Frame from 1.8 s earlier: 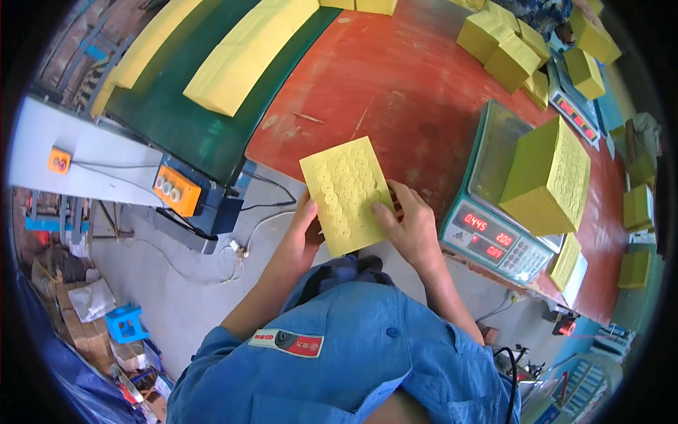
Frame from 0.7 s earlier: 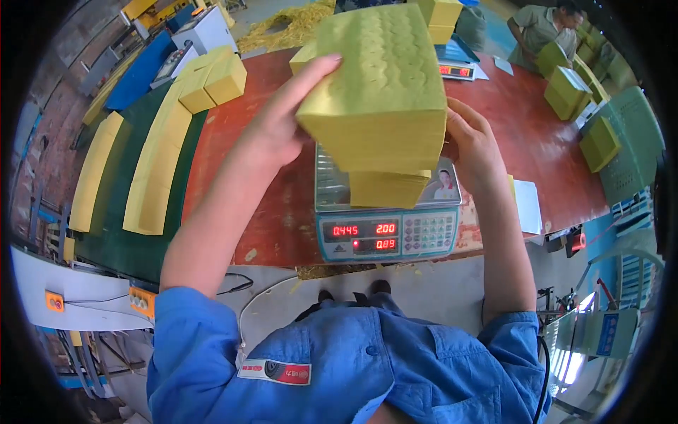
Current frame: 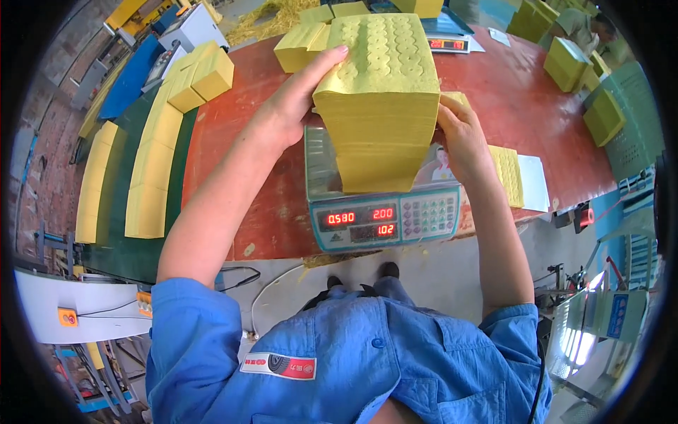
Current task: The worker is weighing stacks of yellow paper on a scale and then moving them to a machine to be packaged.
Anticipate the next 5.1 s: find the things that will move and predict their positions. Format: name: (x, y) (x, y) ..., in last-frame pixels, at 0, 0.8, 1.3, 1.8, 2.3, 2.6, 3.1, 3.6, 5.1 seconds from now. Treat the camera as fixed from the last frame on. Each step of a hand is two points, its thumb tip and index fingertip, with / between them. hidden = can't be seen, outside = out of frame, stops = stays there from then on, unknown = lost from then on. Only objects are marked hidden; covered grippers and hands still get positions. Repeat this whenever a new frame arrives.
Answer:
yellow paper stack: (378, 85) (376, 79) (382, 110) stops
yellow paper stack: (379, 170) (384, 152) (381, 146) stops
thin bunch of yellow sheets: (506, 176) (506, 176) (506, 176) (506, 176) (506, 176) (506, 176) (506, 176) (503, 173) (411, 17)
left hand: (341, 46)/(359, 67) (316, 105)/(337, 96) (291, 232)/(332, 227) (293, 235)/(331, 233) (269, 172)/(298, 152) (333, 188)/(352, 177) (506, 210)/(507, 200) (495, 200)/(495, 193) (362, 4)/(363, 30)
right hand: (430, 104)/(412, 100) (434, 93)/(409, 92) (479, 204)/(451, 185) (477, 217)/(450, 198) (474, 206)/(447, 192) (459, 208)/(438, 202) (524, 214)/(516, 207) (524, 233)/(518, 226) (472, 45)/(464, 22)

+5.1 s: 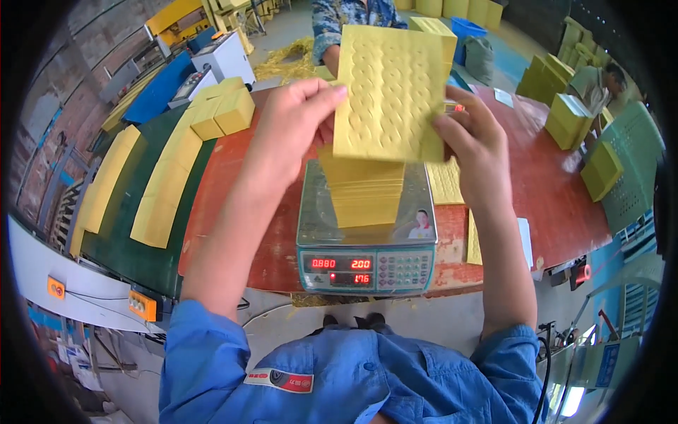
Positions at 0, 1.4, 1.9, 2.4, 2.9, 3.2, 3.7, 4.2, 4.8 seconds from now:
yellow paper stack: (362, 173) (362, 173) (362, 173) (362, 173) (362, 173) (358, 131) (365, 164) (392, 171) (519, 190)
yellow paper stack: (367, 207) (367, 207) (367, 207) (367, 207) (367, 207) (367, 207) (368, 241) (369, 242) (531, 233)
thin bunch of yellow sheets: (390, 94) (360, 101) (362, 108) hidden hidden hidden hidden hidden hidden
left hand: (346, 85)/(346, 108) (321, 102)/(317, 114) (288, 149)/(289, 172) (262, 234)/(267, 256) (260, 216)/(271, 227) (303, 100)/(323, 110) (326, 136)/(350, 144) (341, 142)/(352, 155) (519, 176)/(518, 186)
right hand: (440, 119)/(439, 96) (397, 105)/(400, 93) (431, 142)/(433, 123) (459, 250)/(463, 225) (453, 243)/(454, 220) (421, 181)/(410, 173) (410, 230)/(410, 200) (400, 256)/(378, 252) (534, 245)/(522, 238)

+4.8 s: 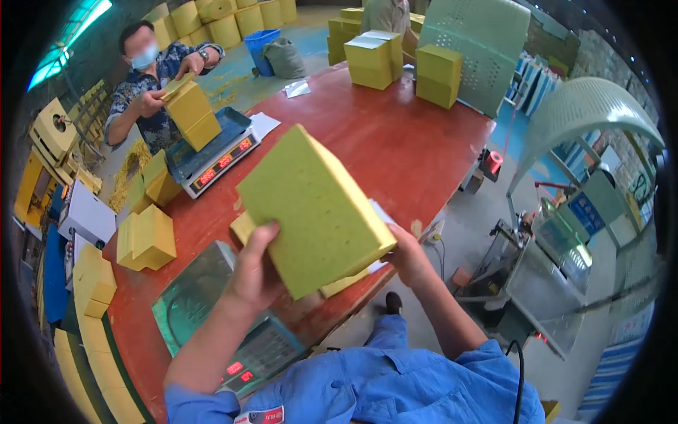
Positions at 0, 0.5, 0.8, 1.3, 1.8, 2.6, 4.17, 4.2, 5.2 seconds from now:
yellow paper stack: (309, 212) (398, 130) (434, 103) (424, 110) (427, 108) (433, 111) (444, 72) (444, 73) (434, 85)
yellow paper stack: (366, 233) (432, 153) (433, 148) (433, 148) (433, 148) (441, 144) (438, 101) (437, 101) hidden
left hand: (271, 222)/(298, 215) (405, 117)/(390, 123) (427, 104)/(405, 78) (411, 115)/(416, 97) (413, 113)/(416, 104) (433, 110)/(430, 90) (457, 90)/(449, 72) (468, 98)/(460, 77) (545, 355)/(553, 345)
right hand: (389, 229)/(374, 230) (443, 149)/(432, 154) (457, 135)/(450, 134) (447, 89)/(437, 89) (448, 93)/(438, 92) (454, 118)/(444, 106) (408, 125)/(404, 119) (410, 126)/(405, 121) (537, 351)/(539, 346)

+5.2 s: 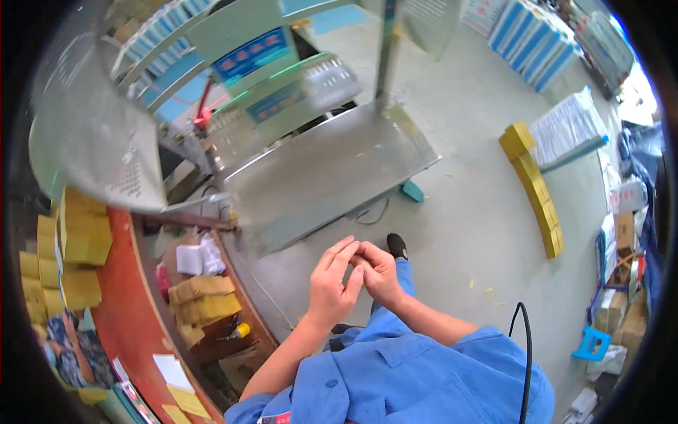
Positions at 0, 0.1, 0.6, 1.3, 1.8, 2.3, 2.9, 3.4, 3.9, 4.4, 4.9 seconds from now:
left hand: (358, 267)/(354, 243) (400, 231)/(399, 209) (434, 163)/(429, 147) (441, 165)/(440, 144) (347, 329)/(332, 321) outside outside outside outside outside outside
right hand: (353, 261)/(347, 256) (396, 226)/(389, 222) (415, 159)/(412, 156) (420, 190)/(416, 190) (369, 300)/(363, 302) outside outside outside outside outside outside

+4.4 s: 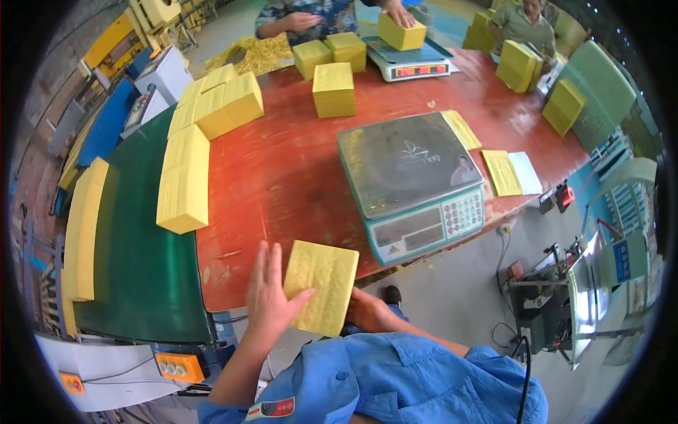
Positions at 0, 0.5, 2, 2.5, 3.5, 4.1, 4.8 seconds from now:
yellow paper stack: (320, 287) (389, 176) (429, 136) (429, 136) (429, 136) (429, 136) (424, 176)
yellow paper stack: (182, 204) (182, 204) (244, 223) (299, 272) (425, 165) (456, 96) (426, 104)
left hand: (307, 287)/(281, 250) (383, 214)/(366, 187) (247, 224)/(255, 205) (269, 295)/(243, 278) (373, 206)/(355, 176) (432, 77)/(412, 94) (389, 115)/(383, 112)
right hand: (353, 287)/(335, 288) (466, 182)/(441, 150) (277, 249)/(255, 223) (316, 266)/(319, 233) (466, 189)/(439, 146) (470, 78)/(444, 92) (452, 103)/(419, 112)

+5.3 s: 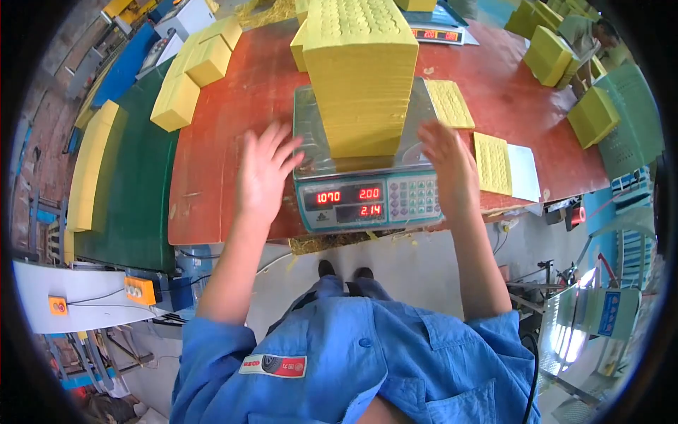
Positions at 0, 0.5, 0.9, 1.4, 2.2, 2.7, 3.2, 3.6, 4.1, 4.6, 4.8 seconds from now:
thin bunch of yellow sheets: (493, 163) (493, 163) (493, 163) (493, 163) (501, 165) (487, 209) (517, 174) outside (356, 19) (354, 24) (357, 19)
left hand: (246, 133)/(278, 125) (322, 236)/(340, 237) (317, 236)/(333, 236) (301, 190)/(318, 190) (506, 166)/(505, 151) (488, 198)/(492, 173) (492, 181)/(486, 188) outside (317, 13)/(317, 27) (314, 21)/(311, 40) (286, 20)/(286, 40)
right hand: (454, 134)/(433, 122) (409, 254)/(393, 248) (415, 258)/(400, 254) (402, 248)/(388, 243) (478, 238)/(467, 233) (495, 225)/(486, 224) (536, 199)/(530, 191) (442, 3)/outside (399, 18)/(398, 2) (399, 23)/(397, 11) (423, 21)/(414, 12)

